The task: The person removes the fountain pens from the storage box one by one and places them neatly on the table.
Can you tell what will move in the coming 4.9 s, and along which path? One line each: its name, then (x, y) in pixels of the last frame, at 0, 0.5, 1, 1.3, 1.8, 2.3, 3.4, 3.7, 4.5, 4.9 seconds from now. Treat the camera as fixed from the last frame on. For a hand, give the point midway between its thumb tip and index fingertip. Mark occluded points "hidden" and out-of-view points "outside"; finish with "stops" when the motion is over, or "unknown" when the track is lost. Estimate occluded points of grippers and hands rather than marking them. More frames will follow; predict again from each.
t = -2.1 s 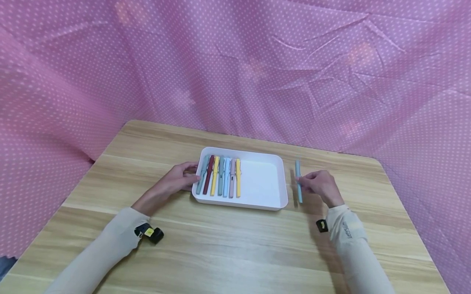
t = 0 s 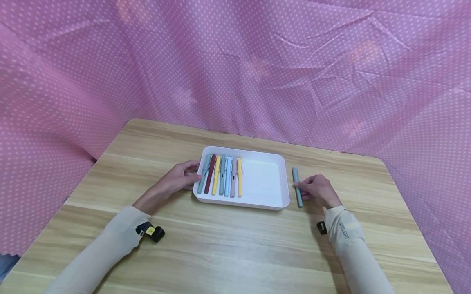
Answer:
grey-green fountain pen: (297, 187) (298, 187) (298, 176) stops
right hand: (293, 187) (294, 188) (297, 183) (299, 172) (291, 161) (271, 157) (242, 167) (241, 169) (240, 174) (240, 175)

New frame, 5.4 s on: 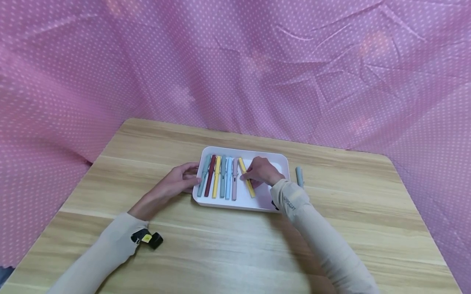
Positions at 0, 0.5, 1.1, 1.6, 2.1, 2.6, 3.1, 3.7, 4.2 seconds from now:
yellow fountain pen: (247, 177) (248, 177) (250, 173) (254, 168) (268, 164) (288, 167) (305, 176) (312, 186) (312, 189)
right hand: (241, 177) (243, 176) (246, 173) (250, 168) (263, 162) (284, 166) (301, 173) (308, 184) (308, 189)

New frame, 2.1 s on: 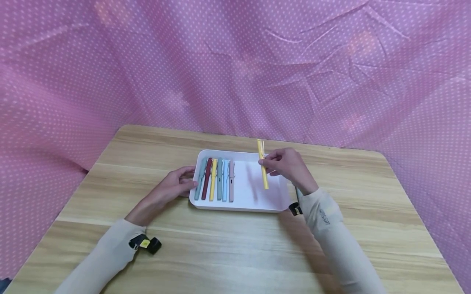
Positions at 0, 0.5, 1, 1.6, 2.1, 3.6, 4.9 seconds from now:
yellow fountain pen: (263, 164) (283, 167) (300, 175) (308, 185) (308, 188) (305, 189) (304, 188)
right hand: (258, 163) (279, 166) (296, 173) (303, 182) (304, 188) (301, 190) (305, 172)

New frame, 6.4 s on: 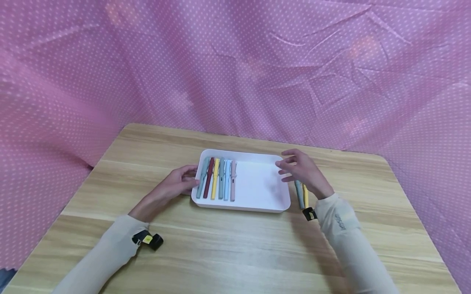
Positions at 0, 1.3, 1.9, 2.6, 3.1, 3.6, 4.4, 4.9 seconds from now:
pink fountain pen: (233, 180) (233, 180) (233, 180) (234, 180) (235, 179) (235, 179) (236, 177) (238, 172)
right hand: (276, 160) (241, 165) (234, 171) (232, 177) (233, 177) (231, 178) (232, 176) (234, 171)

